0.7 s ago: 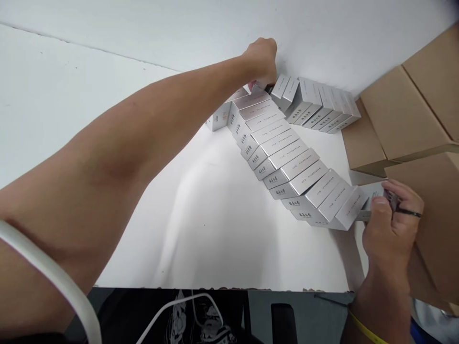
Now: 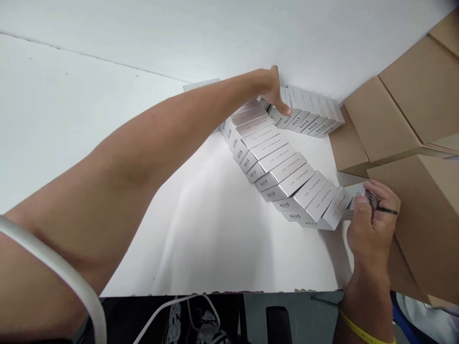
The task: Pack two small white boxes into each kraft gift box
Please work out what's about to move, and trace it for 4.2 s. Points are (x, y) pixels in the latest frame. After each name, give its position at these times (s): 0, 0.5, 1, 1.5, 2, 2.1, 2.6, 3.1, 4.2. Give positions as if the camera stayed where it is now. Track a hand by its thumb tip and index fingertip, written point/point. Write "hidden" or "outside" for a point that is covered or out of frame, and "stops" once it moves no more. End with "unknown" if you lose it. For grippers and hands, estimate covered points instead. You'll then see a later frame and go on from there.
row of small white boxes: (276, 167) (276, 167) (276, 167) (276, 161) (272, 158) (273, 159) (270, 157) (270, 156) (179, 146)
small white box: (357, 200) (358, 200) (355, 209) (346, 216) (327, 234) (325, 234) (313, 229) (311, 227) (248, 153)
small white box: (197, 118) (197, 118) (197, 118) (201, 112) (198, 113) (199, 113) (198, 118) (195, 116) (92, 168)
small white box: (201, 87) (201, 87) (201, 87) (199, 113) (197, 112) (198, 112) (200, 118) (197, 115) (89, 165)
small white box: (276, 104) (269, 97) (261, 89) (261, 89) (261, 89) (261, 89) (261, 89) (261, 89) hidden
small white box: (284, 105) (276, 99) (269, 92) (269, 92) (269, 92) (269, 92) (269, 92) (269, 92) hidden
right hand: (360, 199)/(363, 184) (357, 198)/(362, 184) (353, 208)/(365, 187) (344, 208)/(363, 194) (293, 226)/(341, 229) (291, 227)/(335, 230) (308, 220)/(336, 192) (303, 216)/(321, 185) (239, 155)/(231, 129)

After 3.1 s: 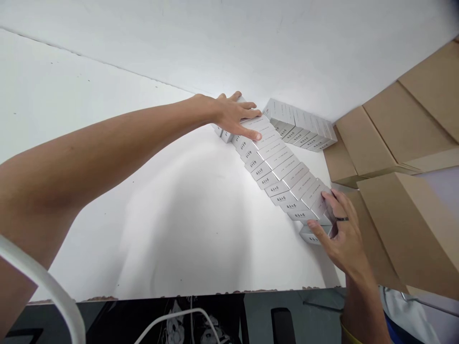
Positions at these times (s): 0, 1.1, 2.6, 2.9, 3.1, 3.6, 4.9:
row of small white boxes: (278, 167) (195, 159) (193, 148) (195, 147) (196, 147) (183, 149) (194, 146)
small white box: (316, 230) (259, 163) (253, 142) (253, 142) (254, 142) hidden hidden
small white box: (222, 131) (128, 159) (118, 154) (120, 153) (124, 151) (125, 149) hidden
small white box: (217, 128) (114, 169) (108, 168) (107, 166) (111, 165) (113, 163) hidden
left hand: (259, 141)/(262, 118) (141, 169)/(142, 124) (150, 156)/(139, 118) (152, 152)/(143, 113) (155, 150)/(145, 111) (145, 153)/(137, 116) (165, 145)/(139, 128)
right hand: (308, 220)/(322, 194) (251, 165)/(245, 141) (241, 144)/(238, 120) unknown

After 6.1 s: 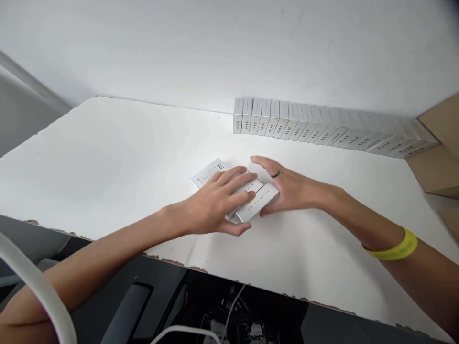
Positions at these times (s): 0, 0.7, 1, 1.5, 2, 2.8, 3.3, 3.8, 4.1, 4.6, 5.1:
bunch of four small white boxes: (240, 193) (238, 195) (239, 195) (241, 192) (242, 193) (263, 225) (270, 223) (272, 226) (292, 216) (296, 217) (305, 207)
left hand: (243, 217)/(248, 196) (214, 213)/(207, 177) (213, 199)/(204, 183) (211, 176)/(216, 170) (246, 250)/(236, 185) (247, 269)/(257, 201) (255, 271)/(261, 200) (263, 271)/(267, 202) (267, 274)/(269, 198) (294, 272)/(303, 187) (299, 241)/(311, 197)
right hand: (257, 211)/(248, 159) (263, 226)/(254, 175) (262, 219)/(256, 177) (260, 220)/(257, 175) (252, 224)/(253, 178) (265, 267)/(277, 209) (270, 273)/(290, 208) (278, 259)/(288, 204) (295, 239)/(267, 188) (297, 273)/(290, 176) (312, 245)/(317, 170)

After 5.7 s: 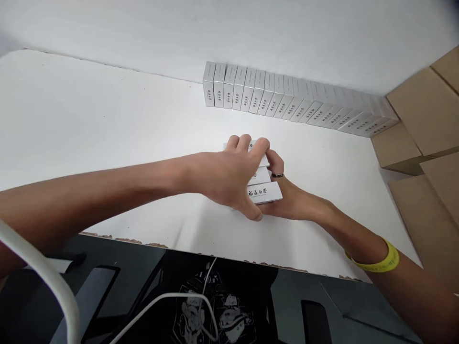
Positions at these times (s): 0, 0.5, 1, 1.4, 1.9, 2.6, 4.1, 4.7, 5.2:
bunch of four small white boxes: (255, 176) (252, 174) (237, 173) (204, 184) (214, 185) (242, 192) (118, 100) (123, 107) (123, 107)
left hand: (257, 216)/(268, 169) (255, 211)/(273, 169) (231, 201)/(257, 163) (194, 218)/(193, 156) (209, 221)/(203, 160) (229, 233)/(239, 171) (147, 141)/(108, 101) (159, 145)/(126, 102) (245, 113)/(220, 79)
right hand: (248, 217)/(254, 150) (238, 215)/(252, 145) unknown

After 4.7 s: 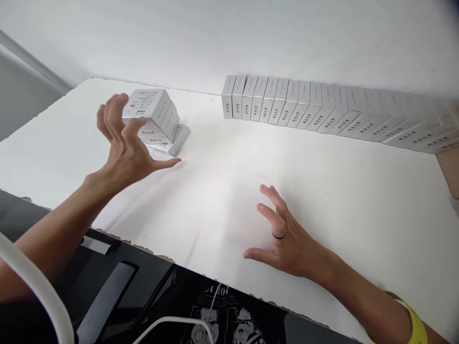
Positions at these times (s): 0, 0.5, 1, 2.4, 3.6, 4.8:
bunch of four small white boxes: (244, 97) (244, 97) (238, 91) (238, 91) (229, 90) (230, 88)
left hand: (178, 157)/(150, 123) (265, 122)/(240, 89) (259, 117)/(231, 86) (253, 117)/(232, 88) (233, 113)/(218, 87) (250, 110)/(225, 84)
right hand: (244, 255)/(256, 208) (245, 243)/(254, 208) (254, 234)/(253, 209) (255, 230)/(253, 206) stops

